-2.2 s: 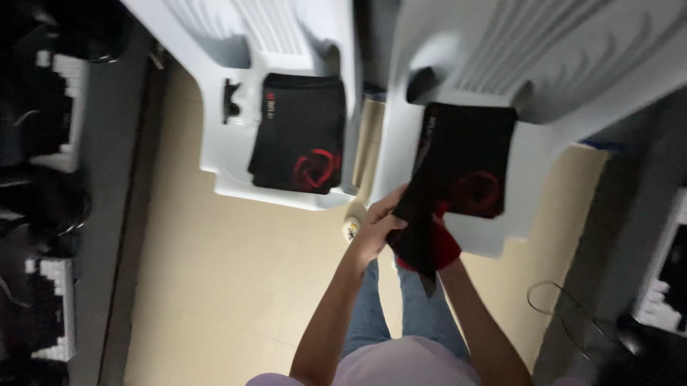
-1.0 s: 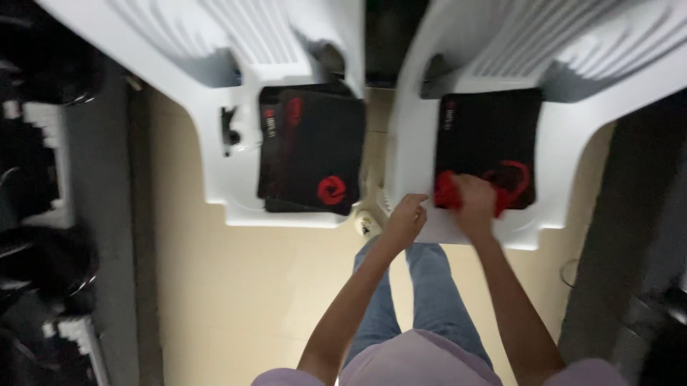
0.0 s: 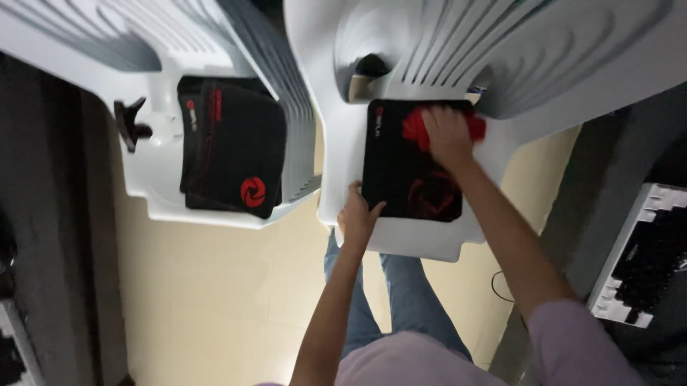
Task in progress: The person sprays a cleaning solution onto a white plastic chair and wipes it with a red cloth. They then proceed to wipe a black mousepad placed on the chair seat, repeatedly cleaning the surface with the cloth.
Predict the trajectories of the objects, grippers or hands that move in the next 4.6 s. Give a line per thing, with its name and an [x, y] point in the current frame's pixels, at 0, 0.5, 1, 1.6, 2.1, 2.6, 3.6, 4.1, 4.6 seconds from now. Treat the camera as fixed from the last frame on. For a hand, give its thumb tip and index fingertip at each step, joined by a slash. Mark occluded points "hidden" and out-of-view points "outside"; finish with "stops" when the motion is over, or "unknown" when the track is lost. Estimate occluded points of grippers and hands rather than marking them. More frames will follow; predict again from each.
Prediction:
red cloth: [442, 128] [427, 196] [416, 154] [404, 108] [434, 213] [387, 231] [286, 192] [396, 182] [401, 133]
black mousepad with red outline logo: [414, 161] [414, 154] [416, 158] [415, 163] [414, 158] [349, 207] [235, 146] stops
left hand: [385, 204]/[359, 184] [387, 202]/[357, 178] [366, 184]/[361, 180] [372, 188]/[364, 187] [381, 185]/[371, 186] [326, 245]/[331, 234] [189, 196]/[174, 183] [332, 210]/[333, 198] [356, 210]/[357, 194]
right hand: [428, 126]/[423, 113] [411, 211]/[413, 189] [411, 148]/[408, 139] [389, 108]/[386, 94] [424, 212]/[426, 192] [380, 205]/[367, 201] [275, 178]/[284, 166] [399, 182]/[410, 162] [387, 137]/[385, 126]

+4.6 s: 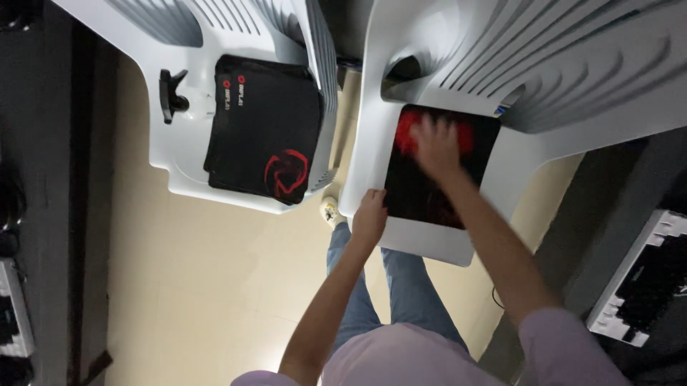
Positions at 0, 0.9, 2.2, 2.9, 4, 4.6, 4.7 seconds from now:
red cloth: [432, 135] [448, 121] [465, 202] [482, 139] [376, 213] [315, 152] [297, 151]
black mousepad with red outline logo: [440, 168] [439, 166] [446, 163] [444, 168] [324, 206] [249, 134] [245, 133]
left hand: [381, 206]/[384, 190] [406, 205]/[399, 167] [394, 193]/[390, 180] [393, 182]/[389, 181] [301, 216]/[311, 193] [215, 171]/[217, 165] [211, 166]/[224, 160]
right hand: [417, 138]/[417, 127] [433, 136]/[436, 112] [452, 214]/[455, 188] [467, 141]/[470, 122] [373, 188]/[349, 184] [322, 145]/[325, 150] [307, 146]/[315, 136]

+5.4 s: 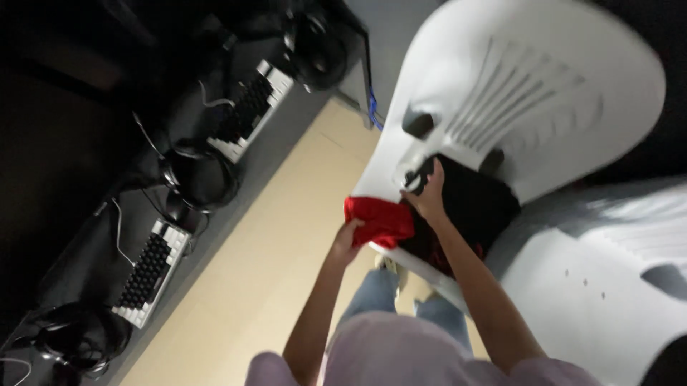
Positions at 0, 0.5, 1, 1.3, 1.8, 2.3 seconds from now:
red cloth: [379, 221] [360, 224] [404, 271] [477, 296] [558, 296] [531, 283]
spray bottle with black trigger: [414, 177] [412, 181] [450, 285] [525, 314] [602, 318] [600, 315]
left hand: [361, 221]/[369, 215] [351, 231]/[349, 218] [389, 273]/[393, 258] [466, 294]/[469, 272] [558, 299]/[554, 284] [515, 297]/[504, 280]
right hand: [402, 189]/[434, 159] [401, 181]/[412, 161] [437, 292]/[430, 278] [513, 318]/[508, 297] [589, 311]/[623, 308] [580, 312]/[643, 322]

